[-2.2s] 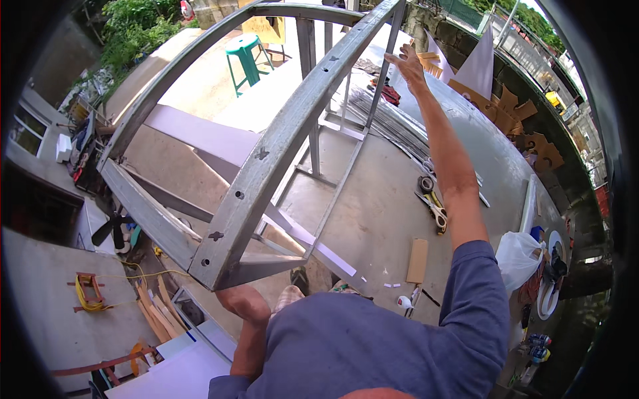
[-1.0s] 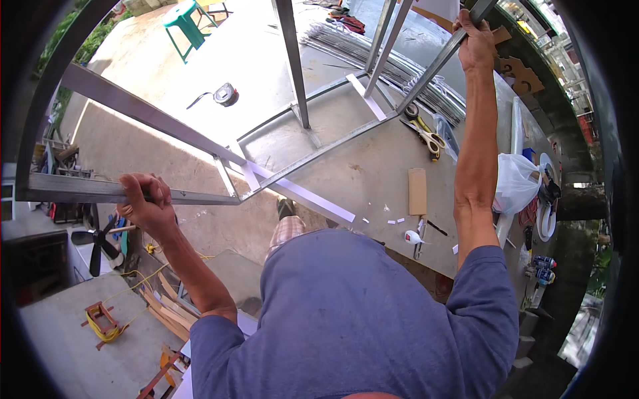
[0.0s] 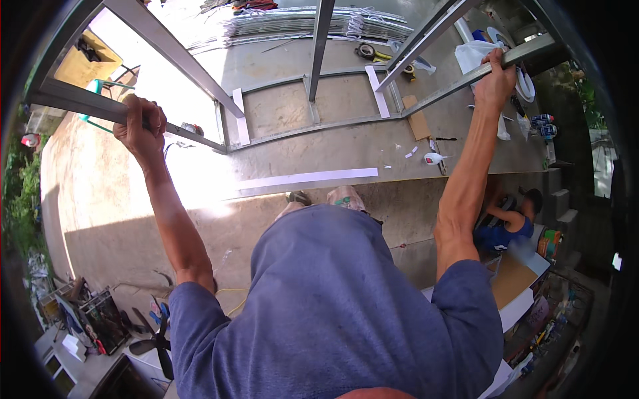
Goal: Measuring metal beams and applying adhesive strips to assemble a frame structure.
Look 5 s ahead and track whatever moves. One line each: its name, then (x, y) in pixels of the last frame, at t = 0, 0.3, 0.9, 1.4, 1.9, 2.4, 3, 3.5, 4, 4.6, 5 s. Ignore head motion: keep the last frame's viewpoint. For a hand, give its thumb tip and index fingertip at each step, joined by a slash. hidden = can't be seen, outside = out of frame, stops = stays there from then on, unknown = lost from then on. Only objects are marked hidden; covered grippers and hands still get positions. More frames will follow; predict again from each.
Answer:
small white glue bottle: (433, 159) (433, 159) (433, 159) (433, 159) (433, 159) (433, 159) (433, 159) (433, 159) (433, 159) (429, 160) (450, 144)
small white strip piece: (408, 156) (408, 156) (406, 158) (373, 116) (375, 101) (374, 101) (373, 96) (376, 96) (372, 95) stops
left hand: (131, 96)/(149, 110) (126, 84)/(148, 83) (290, 150)/(285, 145) (350, 137)/(352, 130) (366, 107)/(366, 100) (371, 112)/(371, 103) (369, 111)/(369, 97) (369, 113)/(374, 98) stops
right hand: (495, 48)/(496, 50) (489, 70)/(494, 71) (403, 160)/(408, 159) (374, 116)/(376, 116) (379, 100)/(379, 100) (379, 105)/(378, 99) (380, 104)/(376, 96) (383, 107)/(380, 97) (432, 179)/(437, 175) (420, 166)/(428, 158) (443, 146)/(448, 143)

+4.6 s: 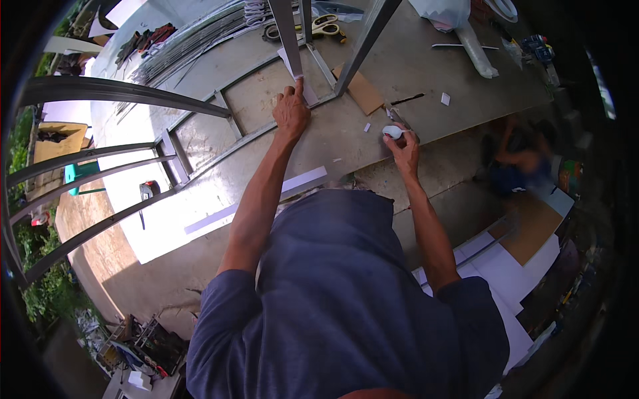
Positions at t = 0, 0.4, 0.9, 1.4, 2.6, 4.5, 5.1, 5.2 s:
small white glue bottle: (392, 132) (412, 107) (370, 65) (336, 65) (335, 65) (335, 72) (345, 72) (364, 72)
left hand: (299, 103)/(300, 79) (301, 103)/(300, 80) (303, 103)/(298, 78) (304, 103)/(299, 79) (304, 98)/(300, 77) (300, 108)/(291, 95) (302, 109)/(293, 97) (306, 112)/(298, 101)
right hand: (385, 139)/(394, 125) (406, 109)/(413, 102) (372, 67)/(364, 56) (350, 67)/(346, 58) (352, 69)/(343, 60) (350, 76)/(344, 68) (357, 75)/(350, 68) (363, 72)/(356, 65)

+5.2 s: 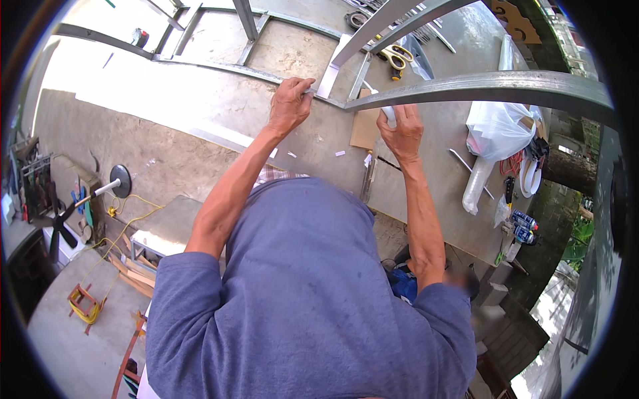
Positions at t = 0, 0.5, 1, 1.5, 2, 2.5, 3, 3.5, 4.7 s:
small white glue bottle: (387, 113) (405, 163) (358, 170) (293, 136) (250, 130) (243, 124) stops
small white strip piece: (339, 154) (317, 135) (292, 117) (180, 44) (184, 32) stops
left hand: (311, 96)/(314, 82) (337, 158)/(337, 153) (293, 117)/(292, 113) (184, 47)/(185, 43) (187, 39)/(193, 33) (194, 41)/(188, 42) (196, 38)/(189, 36) (197, 36)/(190, 32) (198, 49)/(189, 34)
right hand: (385, 113)/(387, 102) (400, 170)/(407, 160) (354, 180)/(360, 164) (289, 145)/(295, 129) (244, 140)/(253, 126) (237, 135)/(247, 122) (240, 131)/(251, 119) stops

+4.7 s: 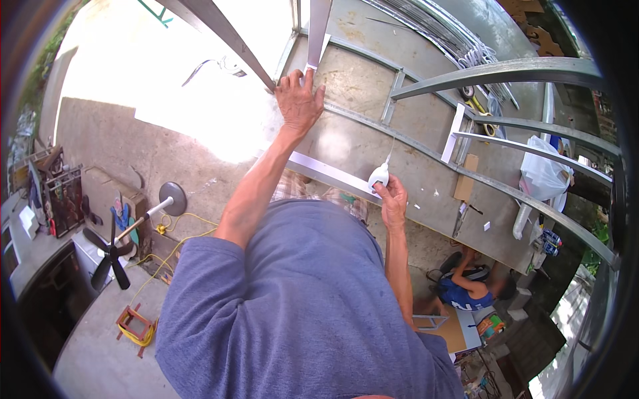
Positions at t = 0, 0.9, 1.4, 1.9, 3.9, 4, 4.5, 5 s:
small white glue bottle: (379, 177) (381, 175) (383, 172) (381, 172) (341, 96) (342, 97) (346, 99) (340, 91)
left hand: (322, 89)/(312, 70) (317, 73)/(305, 66) (318, 73)/(301, 60) (318, 86)/(312, 70) unknown
right hand: (377, 185)/(380, 173) (380, 183)/(383, 171) (381, 181)/(383, 168) (380, 181)/(383, 168) (347, 108)/(352, 100) (348, 109)/(353, 101) (352, 108)/(356, 102) (347, 101)/(352, 94)

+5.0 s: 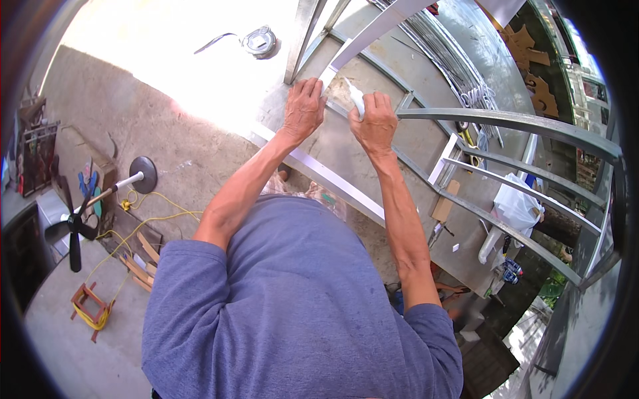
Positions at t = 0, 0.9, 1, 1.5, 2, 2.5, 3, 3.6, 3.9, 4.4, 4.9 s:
small white glue bottle: (356, 98) (373, 124) (374, 134) (376, 167) (375, 169) (407, 201) (452, 245) (465, 229) (470, 231) (470, 231) hidden
left hand: (324, 99)/(321, 82) (328, 100)/(327, 79) (329, 98)/(329, 78) (332, 95)/(333, 73) (332, 92)/(331, 71) (312, 125)/(315, 115) (341, 143)/(331, 149) (360, 180)/(356, 178) (364, 179)/(360, 177) (361, 149)/(357, 148) (360, 132)/(360, 133)
right hand: (359, 109)/(365, 103) (369, 133)/(377, 128) (368, 145)/(376, 138) (364, 172)/(370, 164) (362, 173)/(369, 165) (387, 197)/(395, 193) (441, 238)/(443, 241) (454, 220)/(456, 223) (435, 226)/(440, 230) (450, 232)/(455, 234) (562, 245)/(580, 258)

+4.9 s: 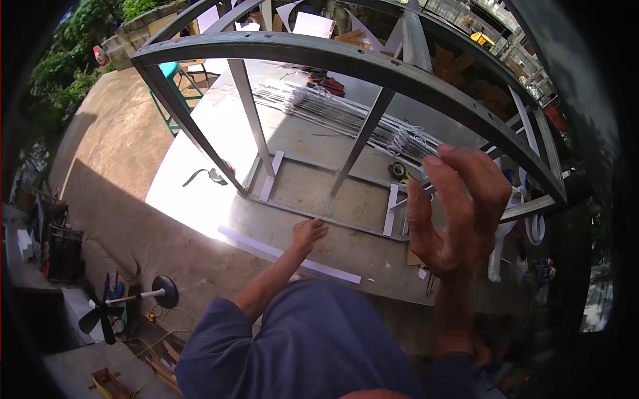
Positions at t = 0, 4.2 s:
gray metal frame structure: (354, 150) (357, 173)
left hand: (317, 219)/(320, 220) (429, 116)/(396, 47)
right hand: (419, 179)/(430, 164) (362, 223)/(352, 226)

